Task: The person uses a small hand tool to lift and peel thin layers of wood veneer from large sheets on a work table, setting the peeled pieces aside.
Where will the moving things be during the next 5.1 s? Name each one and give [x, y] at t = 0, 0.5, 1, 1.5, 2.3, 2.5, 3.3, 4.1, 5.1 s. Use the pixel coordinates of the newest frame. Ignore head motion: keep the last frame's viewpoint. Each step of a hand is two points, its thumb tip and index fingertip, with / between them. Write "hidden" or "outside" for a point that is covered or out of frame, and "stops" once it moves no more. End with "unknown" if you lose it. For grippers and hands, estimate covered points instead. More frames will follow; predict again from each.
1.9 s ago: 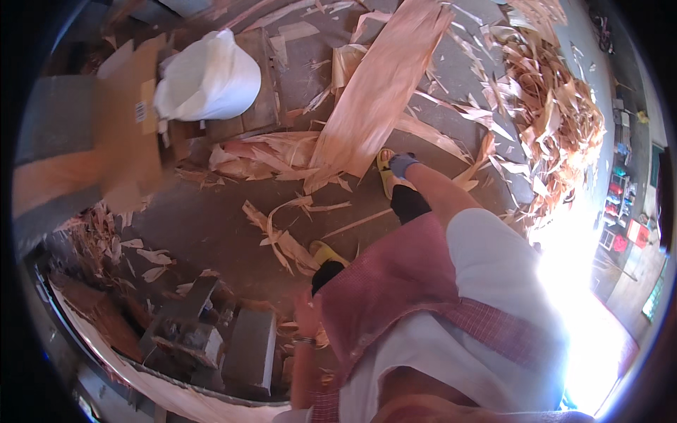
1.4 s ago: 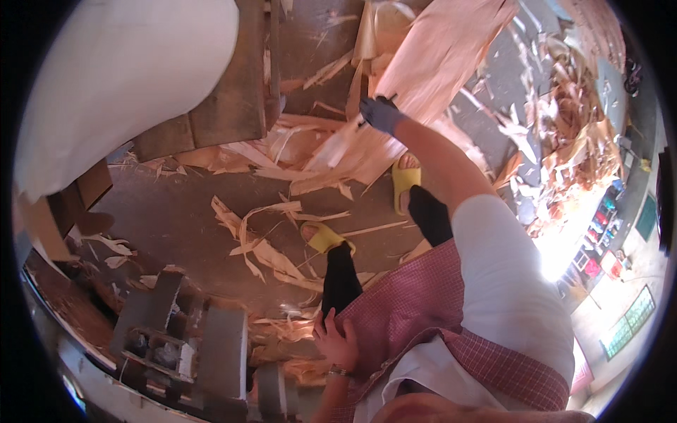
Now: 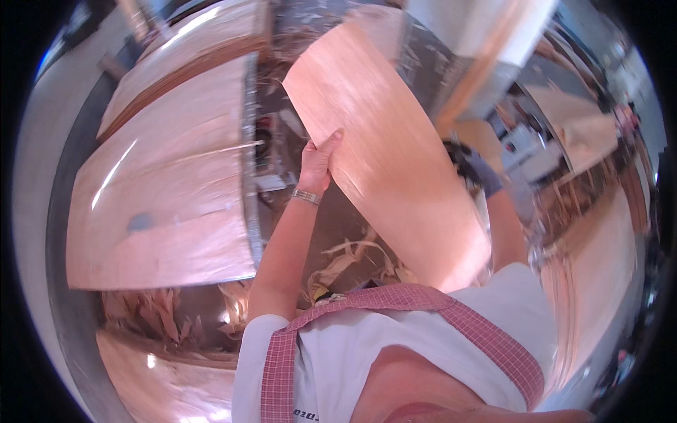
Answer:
small rectangular veneer piece: [389, 159] [177, 166] [126, 200] [114, 218] [122, 220] [123, 212] [121, 213] [140, 202] [155, 164]
small utility knife: [394, 119] [256, 91] [166, 153] [141, 198] [153, 237] [165, 228] [159, 197] [196, 207] [182, 143]
left hand: [338, 135]/[335, 131] [158, 182]/[161, 185] [123, 226]/[126, 230] [128, 238]/[126, 242] [133, 225]/[126, 224] [133, 226]/[125, 225] [137, 221]/[127, 211] [149, 215]/[145, 212] [152, 223]/[135, 203]
right hand: [451, 154]/[443, 144] [254, 111]/[259, 106] [170, 159]/[175, 149] [146, 199]/[144, 194] [158, 238]/[156, 232] [168, 226]/[166, 222] [158, 199]/[159, 195] [197, 209]/[197, 197] [183, 146]/[188, 139]

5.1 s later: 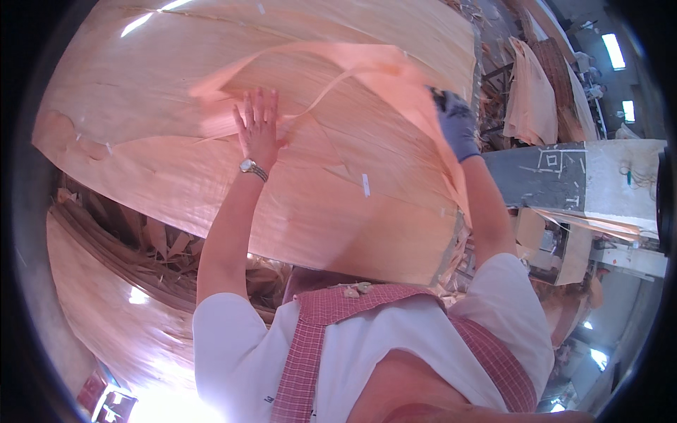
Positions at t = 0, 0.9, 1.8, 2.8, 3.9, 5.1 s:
small rectangular veneer piece: [376, 74] [479, 266] hidden hidden hidden hidden
small utility knife: [434, 92] hidden [466, 82] [481, 106] [452, 197] [292, 97]
white paper tape strip: hidden hidden hidden [466, 125] [472, 213] [333, 120]
left hand: [286, 143]/[274, 92] [405, 197]/[401, 172] [484, 146]/[479, 153] [454, 153]/[450, 155] [459, 214]/[456, 219] [360, 166]/[344, 158]
right hand: [439, 100]/[444, 96] [486, 306]/[488, 307] [468, 87]/[459, 84] [483, 108]/[479, 101] [461, 201]/[449, 209] [307, 106]/[307, 104]

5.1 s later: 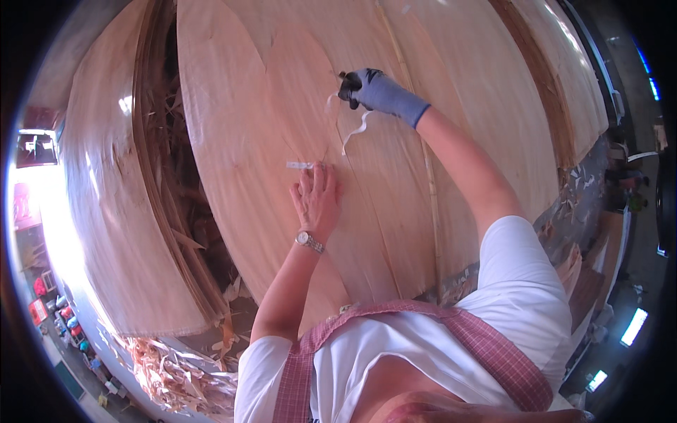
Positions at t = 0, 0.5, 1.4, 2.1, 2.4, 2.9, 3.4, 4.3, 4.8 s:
small utility knife: [345, 78] [354, 77] [320, 21] [283, 49] [319, 35] [352, 49] [243, 9] [350, 103] [447, 218]
white paper tape strip: [357, 129] [351, 129] [317, 35] [284, 64] [315, 54] [334, 55] hidden hidden hidden
left hand: [334, 185]/[329, 164] [342, 107]/[342, 87] [306, 37]/[301, 24] [282, 76]/[273, 60] [291, 71]/[284, 56] [334, 69]/[330, 55] [264, 81]/[250, 67] [308, 170]/[291, 146] [264, 234]/[239, 223]
right hand: [348, 96]/[352, 96] [350, 91]/[358, 95] [321, 32]/[332, 32] [287, 62]/[296, 60] [317, 52]/[329, 49] [346, 58]/[352, 59] [243, 24]/[253, 19] [340, 125]/[345, 126] [430, 227]/[448, 215]

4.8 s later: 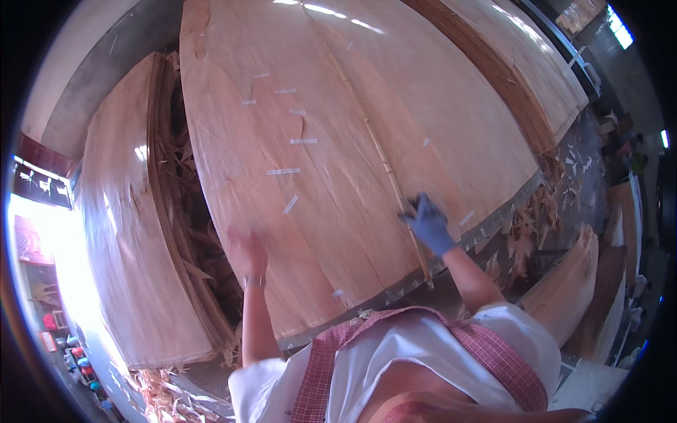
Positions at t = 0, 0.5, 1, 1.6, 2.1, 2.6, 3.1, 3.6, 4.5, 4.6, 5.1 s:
large veneer sheet: [349, 132] [374, 127] [420, 108] [429, 118] [455, 119] [421, 111] [505, 107] [555, 84] [563, 66] [565, 65] [557, 63]
small utility knife: [413, 203] hidden hidden hidden hidden hidden [536, 146] [575, 110] [588, 89] [588, 88] [582, 87]
thin bamboo stick: [370, 127] [393, 140] [440, 245] [461, 242] hidden hidden hidden hidden hidden hidden hidden
long torn veneer strip: hidden hidden hidden [376, 101] [523, 152] [258, 261] [371, 383] hidden hidden hidden hidden
thin curled veneer sliver: hidden hidden hidden hidden hidden hidden hidden [493, 38] [526, 15] stops
left hand: [253, 236]/[232, 227] [275, 292]/[268, 298] [442, 156]/[435, 154] [425, 152]/[401, 139] [527, 215]/[532, 215] [270, 355]/[264, 352] [421, 285]/[416, 288] [532, 197]/[528, 202] [546, 112]/[544, 114] [549, 110]/[547, 113] [544, 105]/[544, 107]
right hand: [398, 214]/[413, 201] [440, 264]/[446, 251] [446, 254]/[443, 244] [467, 255]/[465, 247] [464, 255]/[465, 244] [436, 220]/[436, 203] [536, 148]/[535, 155] [575, 112]/[572, 117] [587, 90]/[585, 91] [587, 89]/[586, 91] [581, 87]/[580, 89]

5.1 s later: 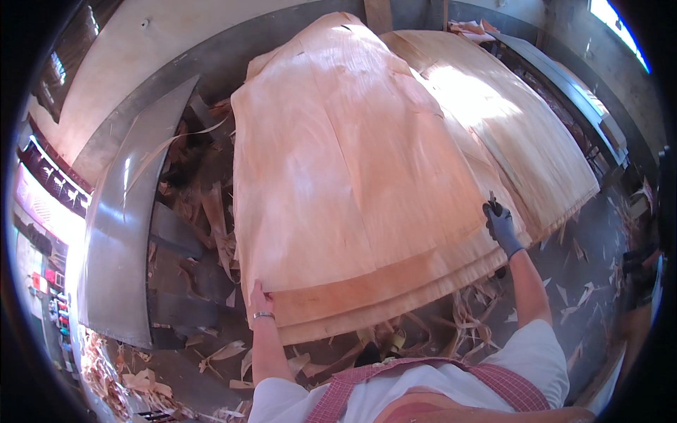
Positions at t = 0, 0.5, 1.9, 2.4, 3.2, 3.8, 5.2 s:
large veneer sheet: [344, 169] [346, 182] [350, 243] [363, 256] [354, 243] [370, 194] [354, 181]
small utility knife: [493, 201] [487, 218] [480, 240] [477, 249] [478, 255] hidden [449, 173]
thin bamboo stick: hidden hidden hidden hidden hidden [507, 261] [421, 118]
left hand: [255, 278]/[260, 281] [264, 292]/[268, 298] [275, 316]/[279, 320] [268, 322]/[271, 324] [269, 324]/[269, 323] [416, 269]/[408, 248] [384, 314]/[373, 295]
right hand: [485, 205]/[486, 210] [483, 223]/[487, 224] [475, 243]/[478, 232] [471, 252]/[475, 241] [473, 259]/[479, 248] [510, 276]/[514, 278] [447, 172]/[448, 184]

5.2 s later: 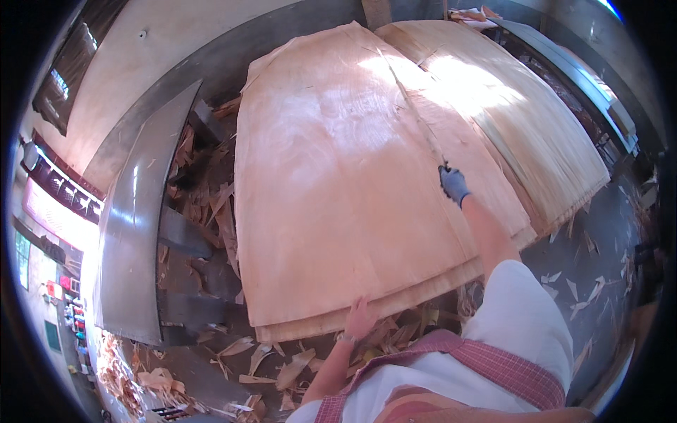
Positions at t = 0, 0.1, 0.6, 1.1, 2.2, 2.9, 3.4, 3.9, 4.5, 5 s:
small utility knife: [446, 168] [440, 190] [398, 199] [316, 163] [502, 209] [508, 174] [428, 228] [273, 278] [143, 322] [118, 314]
thin bamboo stick: [415, 111] [404, 127] [341, 134] [259, 114] [487, 142] [490, 120] [379, 149] [229, 226] [115, 290] [101, 291]
left hand: [379, 313]/[369, 294] [361, 342]/[351, 325] [320, 377]/[309, 369] [325, 366]/[315, 360] [439, 288]/[427, 283] [438, 320]/[429, 316] [375, 405]/[373, 410] [279, 419]/[279, 417] outside [142, 394]/[144, 395]
right hand: [444, 166]/[446, 180] [435, 191]/[437, 205] [388, 201]/[392, 213] [314, 167]/[323, 174] [505, 210]/[503, 216] [506, 173]/[502, 182] [420, 232]/[415, 239] [266, 282]/[267, 287] [140, 324]/[144, 327] [116, 316]/[119, 318]

